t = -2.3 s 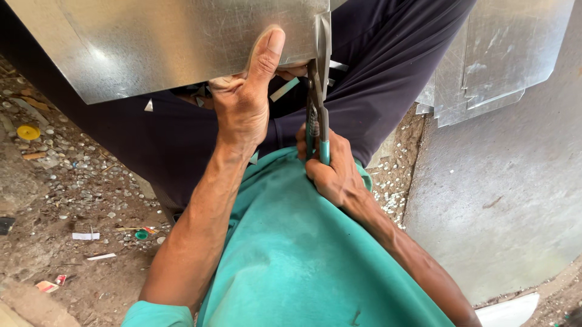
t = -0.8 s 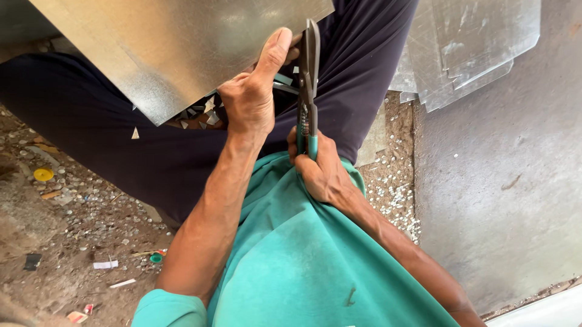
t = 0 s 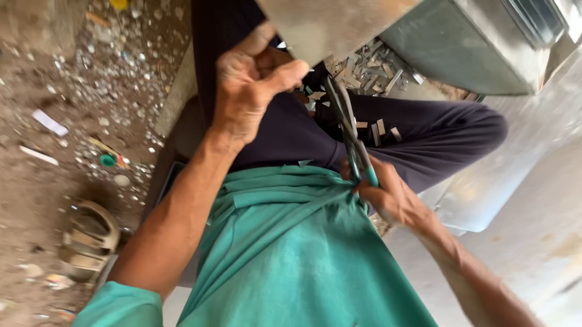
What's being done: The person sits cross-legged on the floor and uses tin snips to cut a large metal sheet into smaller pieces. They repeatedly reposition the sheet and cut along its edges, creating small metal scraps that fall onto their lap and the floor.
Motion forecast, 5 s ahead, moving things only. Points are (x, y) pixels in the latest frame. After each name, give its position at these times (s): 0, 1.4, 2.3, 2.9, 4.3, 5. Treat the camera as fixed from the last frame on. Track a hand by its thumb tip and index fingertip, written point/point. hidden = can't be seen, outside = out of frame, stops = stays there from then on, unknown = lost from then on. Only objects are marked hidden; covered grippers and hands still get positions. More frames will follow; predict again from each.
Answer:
tin snips with teal handles: (351, 138) (371, 162) (353, 135) (346, 132) (363, 79) (371, 105)
shiny metal sheet with red edge stripe: (332, 25) (372, 29) (436, 68) (476, 41) outside outside
left hand: (299, 63)/(292, 30) (376, 97)/(365, 91) (343, 74)/(347, 71) (361, 56)/(353, 44) (312, 13)/(299, 1) outside
right hand: (362, 195)/(344, 170) (373, 212)/(364, 192) (354, 196)/(342, 169) (360, 180)/(360, 176) (390, 137)/(371, 120) (394, 157)/(389, 157)

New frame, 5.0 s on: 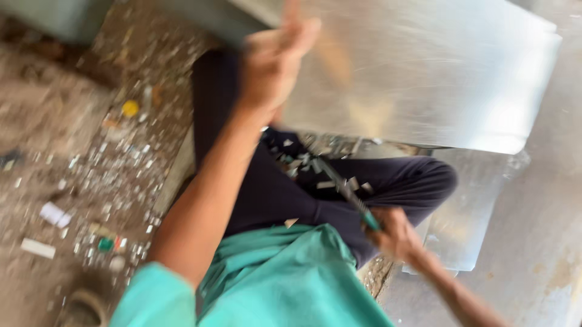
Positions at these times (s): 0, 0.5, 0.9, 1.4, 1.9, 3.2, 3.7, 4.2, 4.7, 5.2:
tin snips with teal handles: (346, 189) (361, 224) (340, 197) (333, 192) (372, 225) (339, 196) (325, 182) (324, 178) (330, 189) (373, 217)
shiny metal sheet with red edge stripe: (414, 73) (362, 99) (378, 128) (383, 130) (342, 107) (352, 122) (343, 114) (346, 117) (346, 115) (347, 95)
left hand: (309, 15)/(304, 43) (356, 144)/(363, 142) (317, 147)/(320, 146) (326, 138)/(326, 142) (364, 141)/(356, 154) (312, 155)/(305, 141) (302, 151)/(281, 139) (307, 159)/(289, 145) (304, 147)/(293, 135) (368, 159)/(365, 157)
right hand: (372, 231)/(369, 231) (362, 267)/(353, 263) (342, 251)/(329, 230) (325, 235)/(320, 229) (353, 271)/(346, 247) (352, 247)/(330, 221) (340, 230)/(320, 209) (338, 224)/(329, 214) (345, 227)/(342, 226) (348, 257)/(345, 237)

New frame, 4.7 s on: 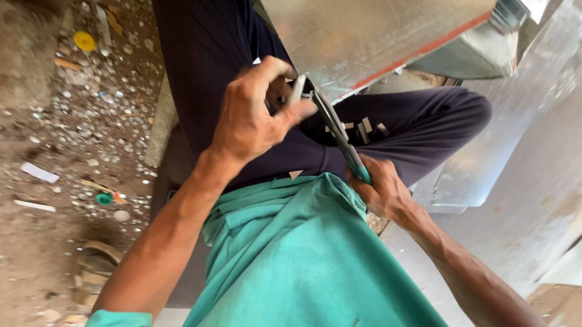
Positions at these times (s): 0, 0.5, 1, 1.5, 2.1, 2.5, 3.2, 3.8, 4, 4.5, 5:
tin snips with teal handles: (339, 134) (390, 162) (406, 162) (405, 158) (397, 158) (393, 157) (370, 154) (355, 135) (360, 141) (387, 132) (372, 148)
shiny metal sheet with red edge stripe: (364, 38) outside outside outside outside outside outside (441, 35) (572, 168) (499, 147) (479, 132)
left hand: (303, 93)/(286, 78) (391, 100)/(387, 96) (454, 147)/(452, 135) (449, 144)/(447, 133) (436, 134)/(436, 124) (438, 139)/(434, 126) (395, 112)/(392, 98) (486, 195)/(488, 198) (564, 257)/(572, 293) outside unknown
right hand: (357, 181)/(353, 178) (359, 209)/(356, 186) (368, 199)/(368, 171) (366, 195)/(361, 183) (367, 207)/(364, 177) (367, 204)/(360, 197) (356, 203)/(347, 196) (340, 194)/(332, 187) (346, 194)/(337, 187) (357, 192)/(348, 183) (355, 194)/(345, 187)

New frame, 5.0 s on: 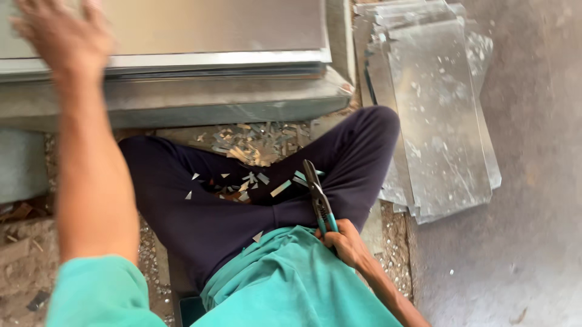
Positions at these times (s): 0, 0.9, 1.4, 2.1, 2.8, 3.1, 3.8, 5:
tin snips with teal handles: (318, 195) (246, 195) (240, 178) (248, 180) (288, 181) (283, 179) (282, 181) (250, 191)
matte metal sheet printed AM/NS India: (182, 25) (164, 101) (152, 122) (161, 129) (171, 155) (176, 158) (169, 162) (104, 161)
left hand: (91, 9)/outside (157, 170)/(163, 166) (160, 164)/(164, 158) (157, 152)/(165, 160) (241, 149)/(242, 142) (245, 154)/(248, 148) (237, 157)/(242, 152) (135, 161)/(145, 164)
right hand: (328, 240)/(319, 239) (260, 246)/(247, 231) (253, 225)/(244, 212) (263, 218)/(262, 220) (287, 242)/(278, 213) (282, 237)/(274, 205) (280, 231)/(275, 224) (283, 217)/(281, 216)

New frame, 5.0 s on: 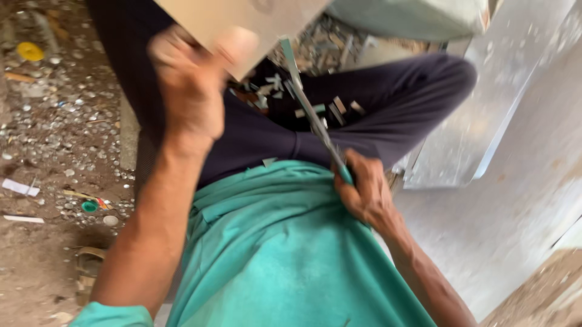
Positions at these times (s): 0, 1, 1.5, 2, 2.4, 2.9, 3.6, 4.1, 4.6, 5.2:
tin snips with teal handles: (316, 123) (351, 109) (307, 90) (323, 118) (306, 103) (341, 129) (374, 131) (356, 118) (361, 121) (346, 118)
matte metal sheet printed AM/NS India: (244, 23) outside (265, 4) (271, 18) (271, 28) (290, 14) outside outside (251, 15) (251, 35)
left hand: (266, 39)/(258, 41) (252, 84)/(241, 50) (223, 68)/(198, 29) (250, 68)/(235, 32) (257, 69)/(241, 36) (271, 74)/(263, 41) (252, 44)/(264, 2) (350, 63)/(355, 58) (336, 68)/(337, 61) (331, 67)/(330, 61)
right hand: (346, 177)/(343, 173) (383, 173)/(352, 139) (345, 155)/(320, 129) (336, 182)/(314, 150) (315, 172)/(305, 152) (340, 196)/(331, 184) (358, 179)/(351, 171) (340, 178)/(330, 147) (345, 176)/(336, 169) (337, 175)/(330, 170)

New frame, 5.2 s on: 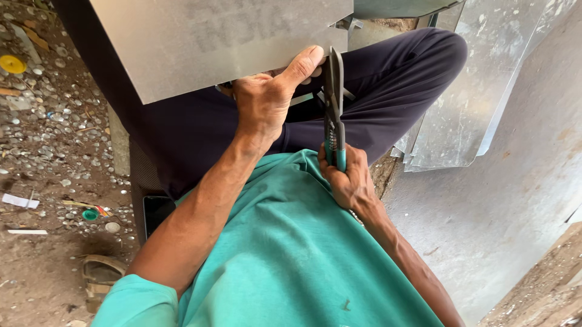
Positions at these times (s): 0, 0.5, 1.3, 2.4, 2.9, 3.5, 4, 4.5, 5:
tin snips with teal handles: (334, 111) (293, 138) (320, 137) (305, 83) (313, 77) (366, 142) (308, 116) (304, 105) (351, 130)
matte metal sheet printed AM/NS India: (223, 41) (274, 31) outside outside outside outside (309, 8) (310, 18) (299, 20)
left hand: (307, 61)/(306, 55) (188, 112)/(184, 99) outside (185, 61)/(176, 47) (143, 23)/(141, 31) (226, 43)/(237, 30) (209, 59)/(220, 53) (203, 47)/(212, 54) (291, 28)/(297, 51)
right hand: (332, 168)/(325, 165) (322, 200)/(296, 176) (337, 184)/(333, 183) (350, 138)/(325, 118) (364, 104)/(364, 107) (366, 192)/(357, 191) (336, 181)/(312, 156) (336, 157)/(323, 150) (340, 190)/(326, 162)

